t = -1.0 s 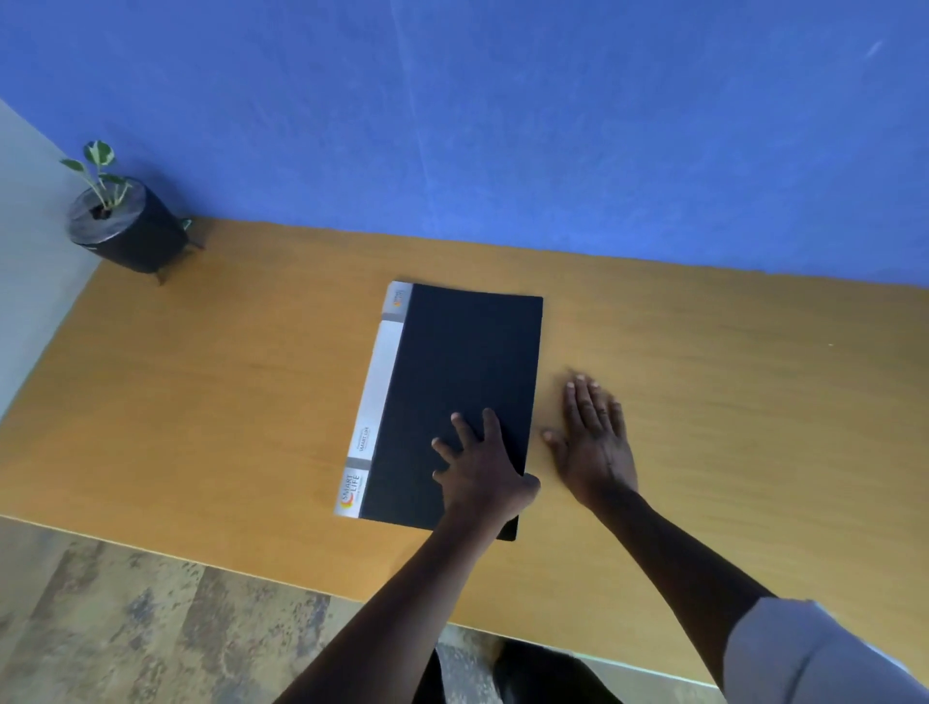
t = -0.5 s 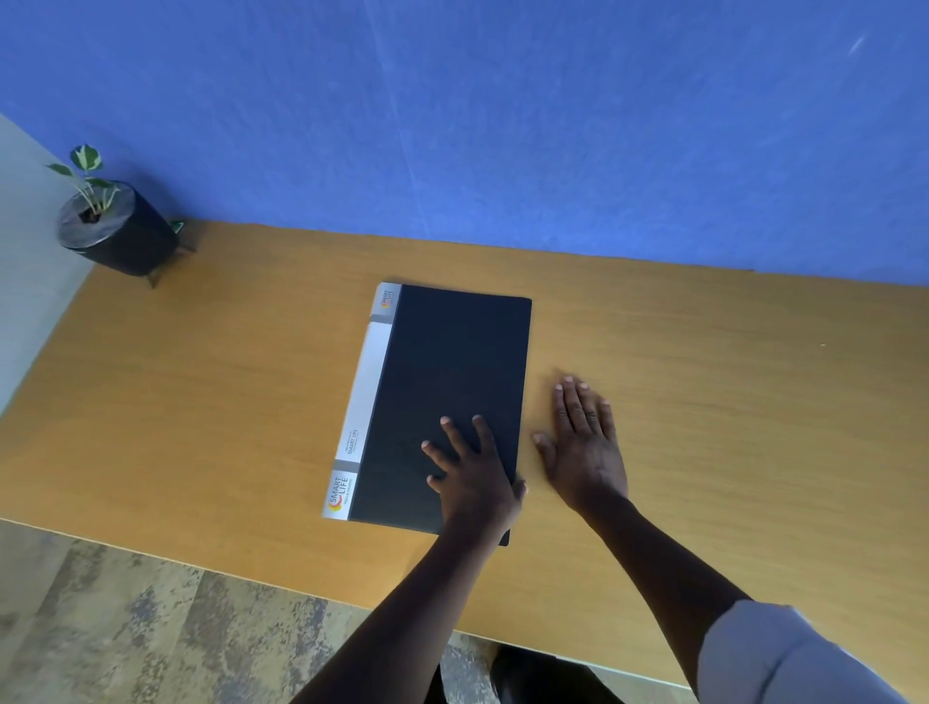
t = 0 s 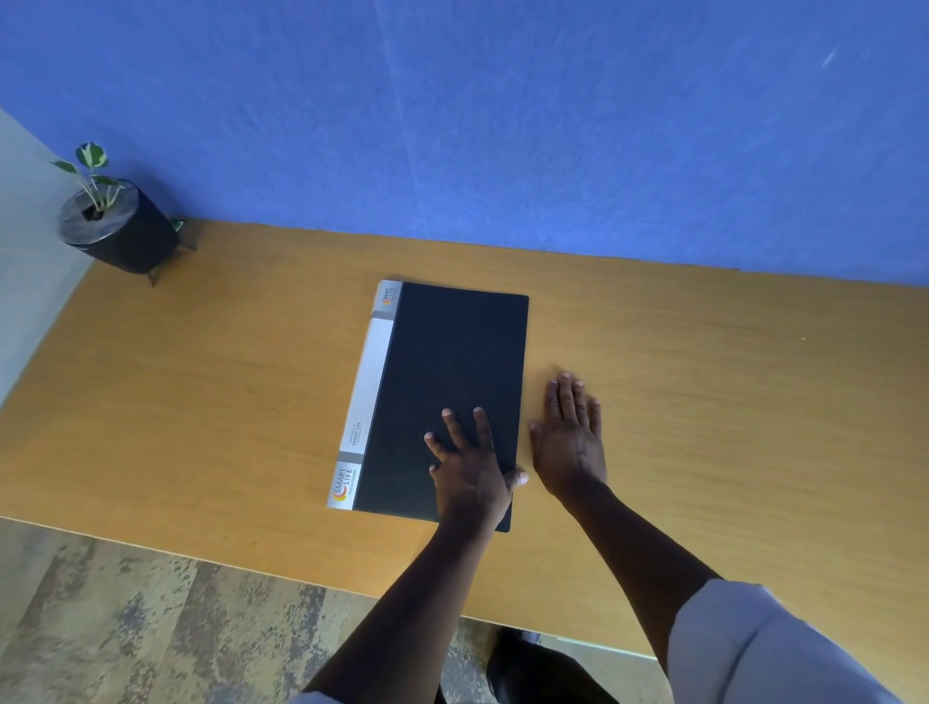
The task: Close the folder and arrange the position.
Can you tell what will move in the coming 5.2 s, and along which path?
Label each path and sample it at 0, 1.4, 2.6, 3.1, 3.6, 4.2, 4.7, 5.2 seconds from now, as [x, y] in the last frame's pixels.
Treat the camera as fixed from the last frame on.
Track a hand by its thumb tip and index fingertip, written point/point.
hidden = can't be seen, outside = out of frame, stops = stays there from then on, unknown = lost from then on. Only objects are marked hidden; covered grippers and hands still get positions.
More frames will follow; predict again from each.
black folder with white spine: [434, 401] [432, 402] [387, 399] [342, 353] [332, 329] stops
left hand: [526, 470]/[475, 408] [373, 415]/[355, 410] [312, 406]/[315, 412] [266, 361]/[277, 348] [262, 336]/[268, 329] [263, 338]/[259, 301] [304, 337]/[300, 300] [306, 340]/[299, 302]
right hand: [537, 419]/[560, 379] [496, 463]/[510, 429] [459, 420]/[489, 386] [407, 381]/[419, 344] [393, 350]/[401, 325] [393, 349]/[410, 312] [357, 345]/[388, 311] [354, 343]/[389, 314]

